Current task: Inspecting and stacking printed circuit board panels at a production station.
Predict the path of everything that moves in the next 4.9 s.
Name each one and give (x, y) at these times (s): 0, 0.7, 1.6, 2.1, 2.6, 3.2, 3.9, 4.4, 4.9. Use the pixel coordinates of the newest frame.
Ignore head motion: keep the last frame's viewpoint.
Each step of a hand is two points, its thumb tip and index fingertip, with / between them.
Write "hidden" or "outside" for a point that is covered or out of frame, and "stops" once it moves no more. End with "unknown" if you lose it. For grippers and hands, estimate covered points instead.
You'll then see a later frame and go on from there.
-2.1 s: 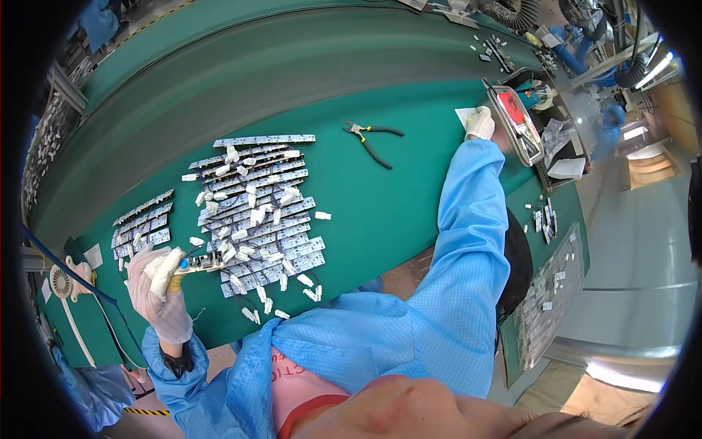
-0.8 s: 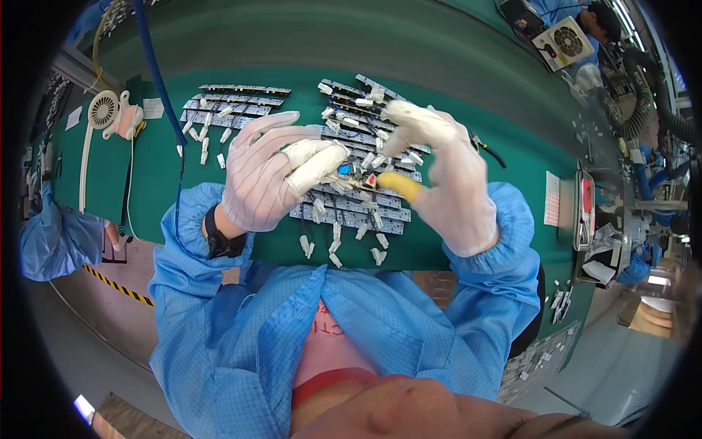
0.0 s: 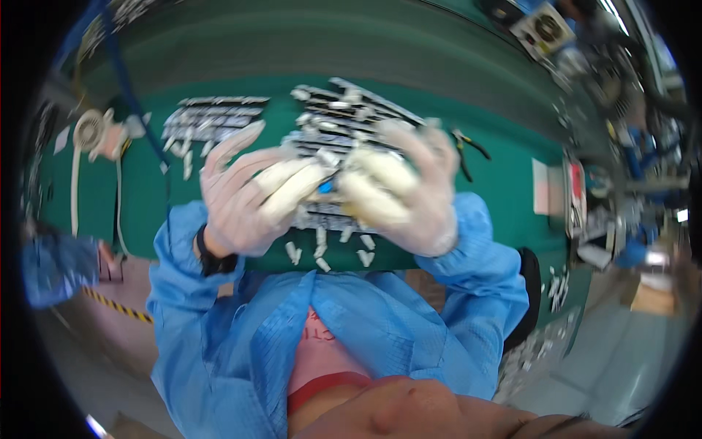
small circuit board with blue component: (329, 184) (573, 273) hidden hidden hidden hidden hidden hidden hidden
long LED circuit board: (376, 100) (376, 100) (376, 100) (376, 100) (376, 57) (327, 165) (328, 164) (316, 165) (310, 166)
left hand: (295, 195)/(309, 172) (269, 159)/(254, 99) unknown
right hand: (348, 204)/(348, 177) (570, 275)/(575, 264) (467, 133)/(472, 101) (413, 107)/(414, 86) (404, 116)/(403, 103) (411, 163)/(409, 134) (430, 160)/(423, 138) (417, 173)/(410, 143) (401, 178)/(396, 143)

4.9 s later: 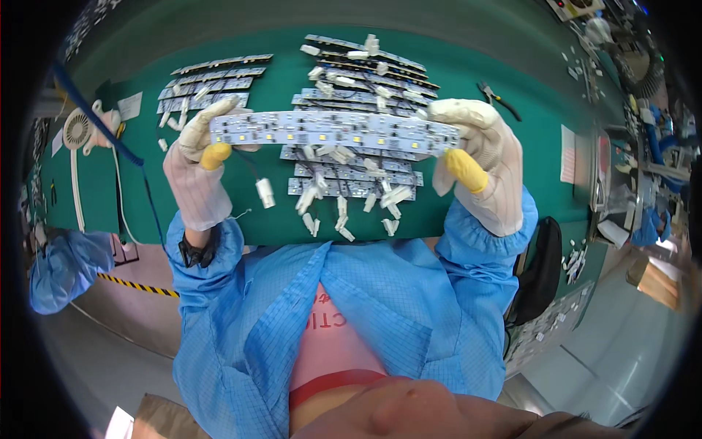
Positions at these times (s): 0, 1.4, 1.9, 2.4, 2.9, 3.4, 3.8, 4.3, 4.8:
long LED circuit board: (335, 130) (322, 115) (335, 117) (327, 127) (320, 118) (336, 105) (328, 109) (335, 112) (239, 36)
left hand: (229, 131)/(228, 98) (239, 124)/(236, 84) (246, 153)/(251, 104) (234, 109)/(239, 83) (221, 137)/(228, 94) (240, 138)/(242, 109) (217, 121)/(227, 105) (234, 128)/(242, 101) (190, 59)/(183, 36)
right hand: (453, 154)/(440, 105) (455, 137)/(437, 98) (450, 110)/(438, 84) (433, 173)/(418, 114) (457, 134)/(434, 88) (450, 99)/(431, 100) (442, 95)/(421, 116) (459, 104)/(434, 105) (435, 120)/(424, 69)

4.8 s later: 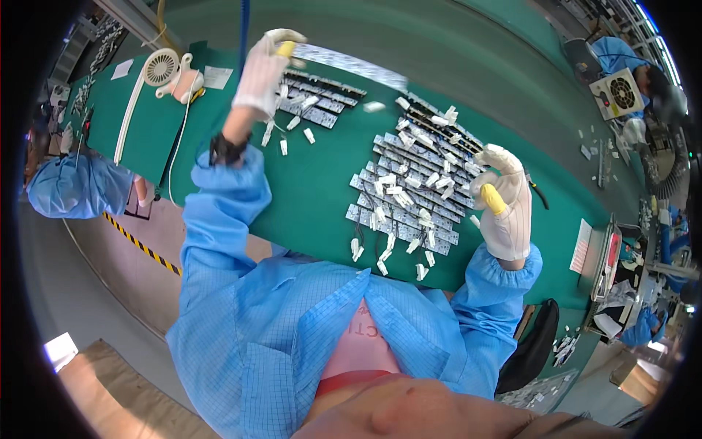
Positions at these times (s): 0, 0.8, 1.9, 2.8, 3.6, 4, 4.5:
long LED circuit board: (349, 65) (319, 88) stops
long LED circuit board: (448, 119) (461, 88) (415, 174) (396, 170) (391, 181) (401, 178) (418, 179)
cutting pliers with black and yellow handles: (535, 189) (535, 189) (535, 189) (535, 189) (467, 205) (526, 184) (525, 186)
left hand: (299, 64)/(301, 40) (307, 102)/(300, 74) (349, 175)/(352, 131) (339, 147)/(337, 125) (349, 170)/(348, 131) (351, 168)/(352, 131) (359, 180)/(364, 136)
right hand: (491, 191)/(489, 148) (499, 141)/(502, 132) (510, 199)/(499, 175) (499, 194)/(542, 161) (459, 223)/(482, 193) (520, 193)/(532, 186) (496, 209)/(496, 178)

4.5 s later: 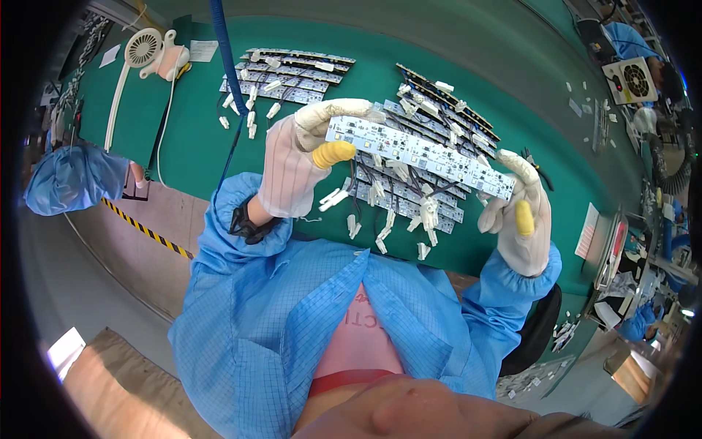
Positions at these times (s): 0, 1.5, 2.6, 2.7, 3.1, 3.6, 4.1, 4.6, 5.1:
long LED circuit board: (422, 154) (413, 154) (411, 153) (405, 149) (402, 145) (419, 144) (414, 137) (403, 144) (419, 140)
left hand: (354, 154)/(361, 104) (328, 140)/(329, 103) (333, 137)/(334, 98) (332, 126)/(330, 90) (332, 115)/(329, 88) (355, 162)/(349, 105) (341, 139)/(345, 97) (331, 107)/(333, 83) (326, 134)/(342, 109)
right hand: (507, 192)/(509, 157) (524, 183)/(512, 156) (508, 189)/(503, 164) (509, 192)/(501, 161) (508, 193)/(497, 157) (524, 181)/(500, 144) (524, 202)/(503, 146) (501, 210)/(488, 160) (520, 170)/(494, 150)

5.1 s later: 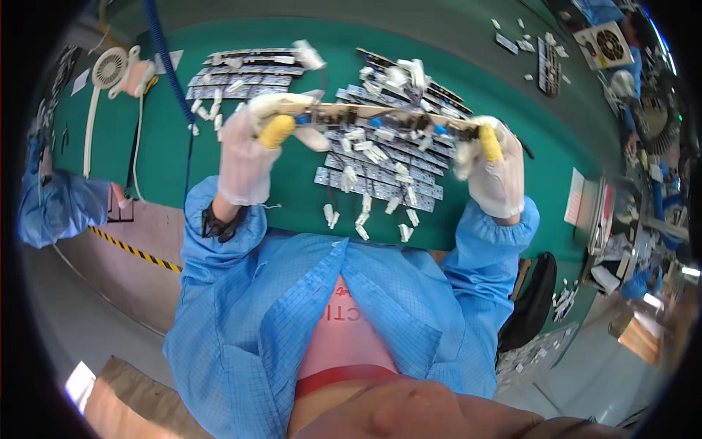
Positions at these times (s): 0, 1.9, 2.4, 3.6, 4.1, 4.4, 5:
long LED circuit board: (386, 119) (269, 40) hidden hidden hidden hidden hidden
stack of long circuit boards: (244, 77) (259, 69) outside outside stops
bundle of long circuit boards with white connectors: (548, 68) (548, 68) (548, 68) (430, 54) (420, 89) (419, 89) (400, 87)
small rectangular LED board with wire: (506, 43) (506, 43) (506, 43) (506, 43) (457, 20) (484, 54) (493, 143)
left hand: (288, 124)/(301, 98) (229, 109)/(236, 51) outside (371, 67)/(366, 5) (377, 115)/(389, 91) (378, 112)/(391, 87) (410, 135)/(423, 44)
right hand: (492, 134)/(463, 119) (469, 129)/(455, 103) (458, 129)/(452, 105) (459, 92)/(449, 74) (460, 16)/(474, 4) (478, 68)/(477, 58) (520, 123)/(474, 108)

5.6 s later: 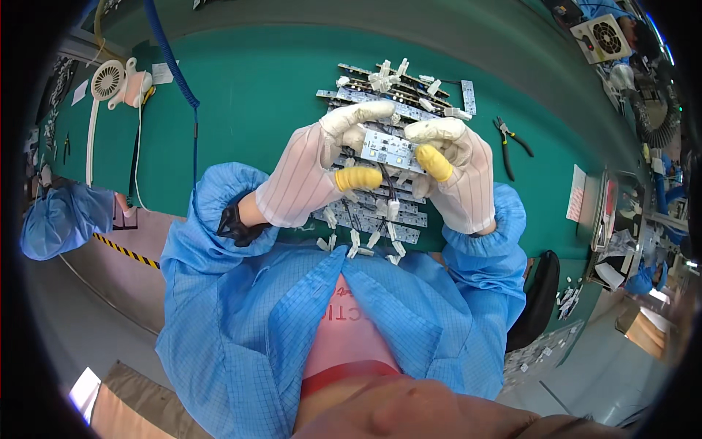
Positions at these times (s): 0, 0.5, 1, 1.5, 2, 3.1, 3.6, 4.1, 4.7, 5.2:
small rectangular LED board with wire: (393, 151) (391, 153) (383, 158) (386, 154) (390, 155) (375, 135) (271, 77) stops
small rectangular LED board with wire: (468, 97) (468, 97) (468, 97) (468, 97) (468, 97) (468, 97) (500, 74) (398, 164) (397, 159) (393, 161)
left hand: (385, 173)/(392, 119) (377, 180)/(378, 127) (369, 183)/(372, 133) (364, 174)/(366, 123) (365, 173)/(371, 122) (346, 137)/(358, 117) (229, 76)/(232, 44) (373, 175)/(378, 136) (362, 185)/(370, 133) (360, 180)/(368, 133)
right hand: (419, 149)/(412, 134) (425, 176)/(425, 131) (420, 179)/(417, 139) (417, 178)/(419, 128) (422, 181)/(424, 133) (409, 163)/(417, 116) (494, 86)/(518, 64) (415, 183)/(435, 123) (428, 178)/(424, 135) (423, 190)/(423, 141)

